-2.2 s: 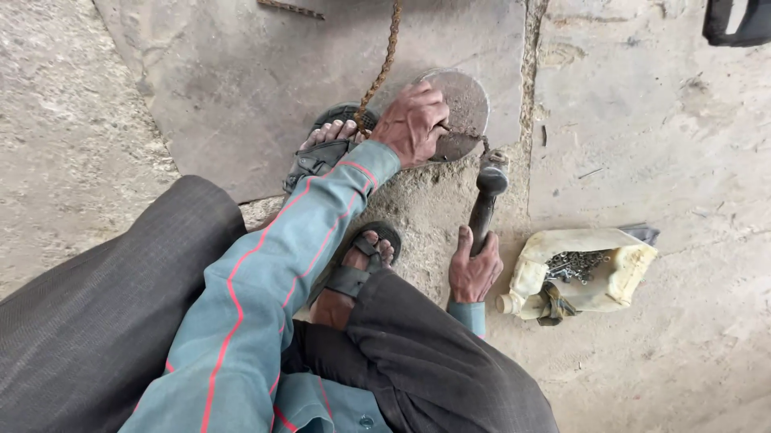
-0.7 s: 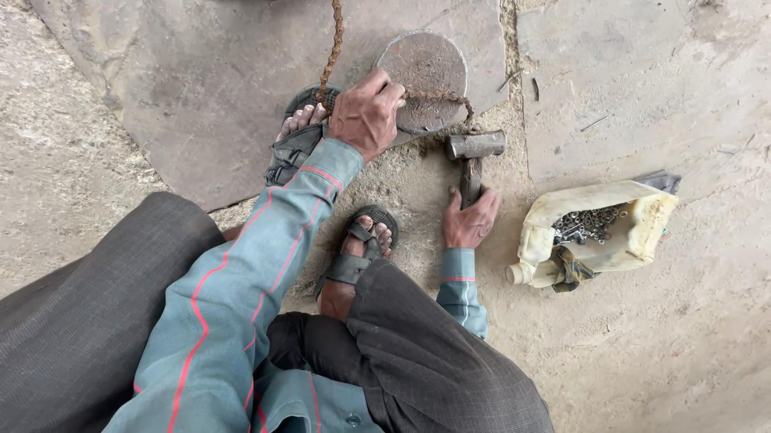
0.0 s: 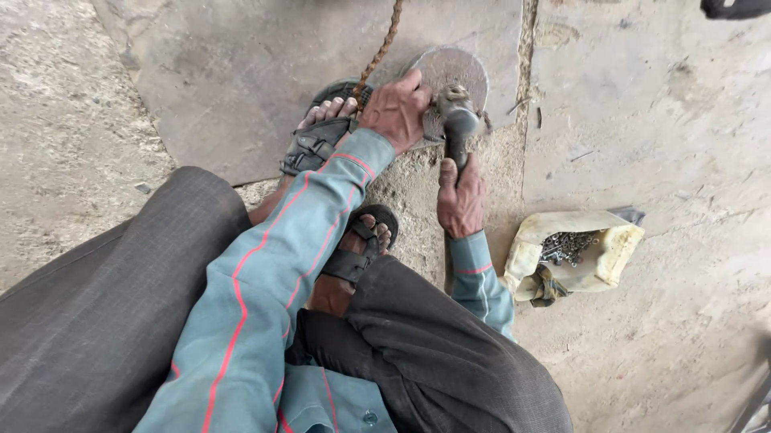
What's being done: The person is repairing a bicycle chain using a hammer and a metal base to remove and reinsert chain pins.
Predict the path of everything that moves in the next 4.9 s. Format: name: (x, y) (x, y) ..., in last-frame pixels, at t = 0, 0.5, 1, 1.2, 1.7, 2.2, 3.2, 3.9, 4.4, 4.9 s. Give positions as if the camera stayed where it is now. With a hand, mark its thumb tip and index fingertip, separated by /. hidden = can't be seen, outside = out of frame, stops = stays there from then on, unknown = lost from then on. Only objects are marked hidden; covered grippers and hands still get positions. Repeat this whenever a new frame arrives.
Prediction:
hammer with wooden handle: (457, 150) (462, 143) (447, 207) (437, 214) (448, 250) stops
rusty bicycle chain: (371, 67) (371, 66) (370, 62) (346, 37) (362, 65) (375, 69) (375, 67) (378, 71) (385, 68) (378, 65)
left hand: (423, 104)/(418, 104) (412, 105)/(414, 104) (419, 111)/(421, 111) (406, 100)/(411, 96) (406, 105)/(408, 103) (415, 110)/(418, 106) (419, 115)/(418, 110) (417, 113)/(420, 110) (418, 110)/(422, 107) (407, 104)/(413, 101)
right hand: (452, 159)/(457, 161) (456, 161)/(457, 163) (443, 212)/(451, 223) (441, 228)/(459, 229) (572, 261)/(572, 254) (559, 246)/(560, 240) (546, 243)/(546, 246) (557, 260)/(555, 246) (539, 260)/(531, 248) (530, 270)/(521, 271)

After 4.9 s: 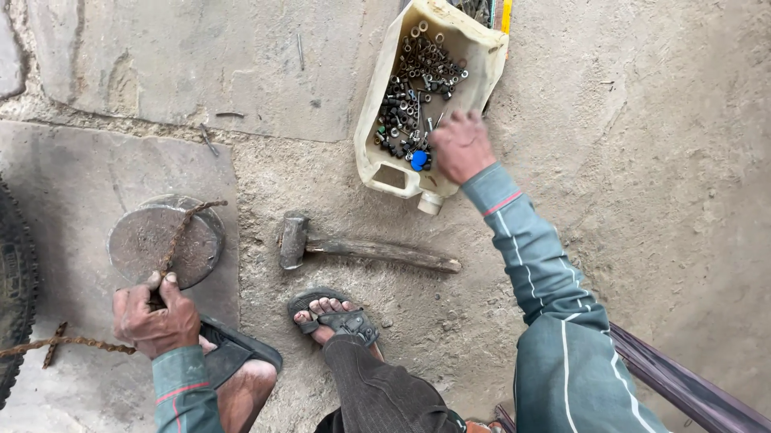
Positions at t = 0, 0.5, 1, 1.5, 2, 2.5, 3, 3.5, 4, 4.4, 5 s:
rusty bicycle chain: (96, 344) (95, 346) (99, 345) (102, 346) (101, 345) (105, 345) (109, 345) (112, 351) (115, 348) (118, 352) (101, 314)
left hand: (165, 288)/(162, 284) (163, 289)/(160, 286) (167, 289)/(164, 287) (172, 285)/(169, 289) (174, 285)/(170, 287) (179, 283)/(174, 285) (178, 286)/(174, 286) (180, 288)/(177, 290) (181, 289)/(179, 290) (182, 293)/(179, 291) (180, 264)/(174, 261)
right hand: (444, 139)/(444, 148) (449, 160)/(449, 155) (444, 130)/(451, 132) (448, 104)/(439, 104) (448, 96)/(441, 98) (443, 108)/(427, 106) (443, 102)/(433, 101) (425, 116)/(431, 118) (479, 82)/(471, 72) (443, 73)/(432, 77) (447, 64)/(462, 66)

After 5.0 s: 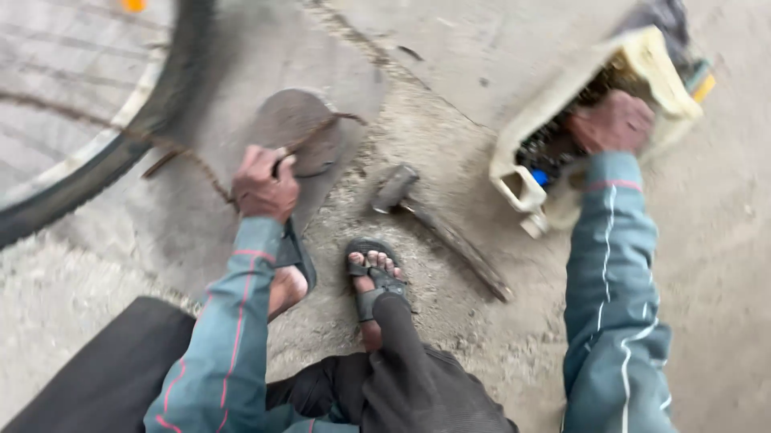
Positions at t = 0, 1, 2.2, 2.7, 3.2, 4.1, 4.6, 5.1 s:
hammer with wooden handle: (431, 224) (431, 224) (431, 224) (431, 224) (431, 224) (431, 224) (431, 224) (418, 210)
rusty bicycle chain: (202, 166) (210, 169) (223, 170) (228, 168) (229, 168) (202, 138) (189, 145) (183, 139)
short metal nail: hidden (310, 148) (275, 153) hidden hidden hidden hidden hidden
left hand: (284, 161)/(281, 155) (277, 160)/(272, 163) (281, 161)/(277, 161) (282, 164)/(279, 157) (283, 165)/(277, 156) (289, 142)/(272, 125) (284, 148)/(279, 144) (288, 142)/(283, 138)
right hand: (591, 112)/(604, 121) (321, 133)/(314, 137) (287, 143)/(280, 138) (276, 146)/(268, 146) (277, 145)/(269, 145) (294, 140)/(272, 131) (294, 161)/(268, 147) (350, 167)/(355, 140)

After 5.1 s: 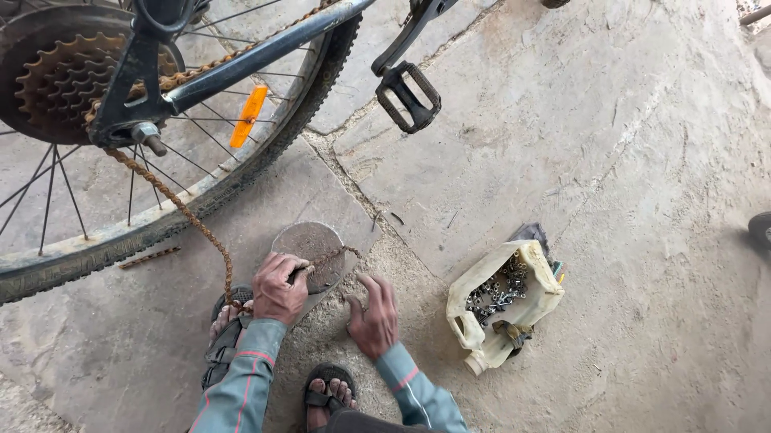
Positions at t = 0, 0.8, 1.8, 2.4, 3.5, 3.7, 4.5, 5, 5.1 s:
hammer with wooden handle: (379, 340) (384, 317) (357, 286) (380, 313) (387, 333) stops
rusty bicycle chain: (219, 245) (238, 247) (241, 256) (241, 259) (236, 262) (235, 259) stops
short metal nail: hidden hidden hidden hidden (391, 230) (400, 238) (396, 247) stops
thin dark metal nail: (373, 221) (373, 221) (373, 221) (373, 221) (373, 221) (373, 221) (339, 231) (314, 238) (314, 235)
left hand: (307, 268)/(305, 264) (318, 269)/(314, 267) (314, 269)/(313, 269) (313, 269)/(311, 267) (305, 273)/(300, 243) (305, 274)/(300, 244) (300, 264)/(291, 239) (293, 241)/(278, 223) (292, 239)/(279, 224)
right hand: (350, 298)/(362, 277) (378, 332)/(386, 324) (353, 299)/(363, 286) (375, 323)/(388, 313) (405, 235)/(409, 234) (407, 243)/(414, 239) (378, 225)/(382, 225) (325, 231)/(322, 232) (325, 232)/(323, 231)

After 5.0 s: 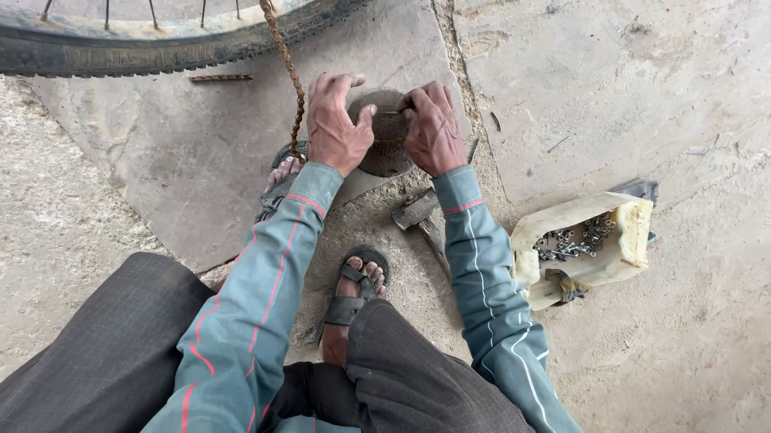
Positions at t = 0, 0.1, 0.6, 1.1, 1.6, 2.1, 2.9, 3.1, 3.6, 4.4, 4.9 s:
hammer with wooden handle: (429, 233) (429, 233) (429, 233) (429, 233) (429, 233) (442, 250) (510, 136) (501, 135) (504, 133) (513, 125) (511, 131)
thin dark metal nail: (393, 112) (394, 108) (495, 86) stops
left hand: (370, 110)/(359, 81) (370, 108)/(360, 84) (415, 88)/(410, 80) (494, 76)/(483, 67) (491, 77)/(480, 67) (483, 76)/(476, 68) (492, 76)/(480, 56) (492, 76)/(481, 55) (492, 73)/(480, 52) stops
right hand: (409, 109)/(406, 108) (410, 111)/(408, 109) (510, 92)/(505, 92) (513, 90)/(513, 89) (509, 158)/(516, 151) (443, 260)/(459, 255) (505, 144)/(499, 160) (502, 146)/(499, 160) (501, 143)/(496, 158) (506, 137)/(499, 153) (506, 139)/(499, 153)

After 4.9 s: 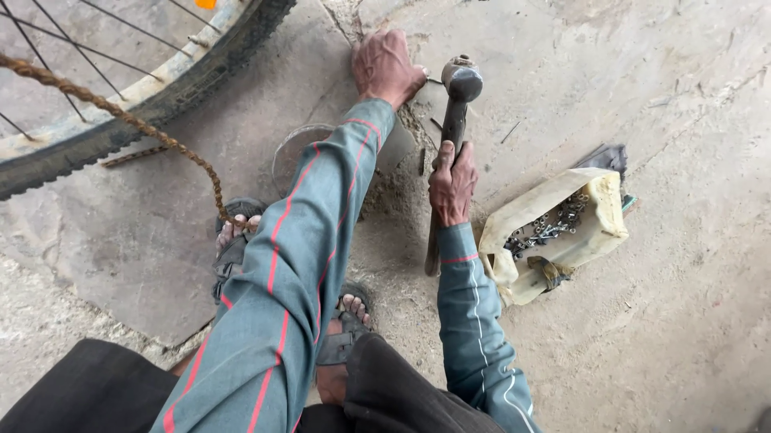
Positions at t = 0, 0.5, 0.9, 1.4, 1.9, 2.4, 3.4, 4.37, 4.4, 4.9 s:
hammer with wooden handle: (453, 129) (459, 127) (445, 126) (457, 124) (443, 121) (450, 226) (416, 252) stops
rusty bicycle chain: (210, 171) (210, 171) (210, 171) (210, 171) (210, 171) (210, 171) (210, 171) (160, 194) (156, 196) (159, 187)
thin dark metal nail: (432, 81) (432, 75) (428, 76) (432, 73) (427, 74) (429, 73) (441, 113) (371, 169) (370, 169) (338, 167)
left hand: (419, 64)/(401, 49) (406, 64)/(398, 51) (417, 60)/(401, 44) (410, 63)/(398, 48) (417, 62)/(398, 46) (406, 67)/(404, 61) (430, 113)/(425, 87) (313, 183)/(303, 163) (318, 182)/(308, 164) (308, 181)/(299, 169)
right hand: (449, 138)/(448, 152) (455, 138)/(451, 155) (441, 138)/(444, 153) (453, 136)/(451, 152) (440, 131)/(442, 148) (442, 234)/(448, 240) (446, 122)/(456, 98) (378, 167)/(377, 150) (377, 167)/(377, 151) (355, 163)/(355, 159)

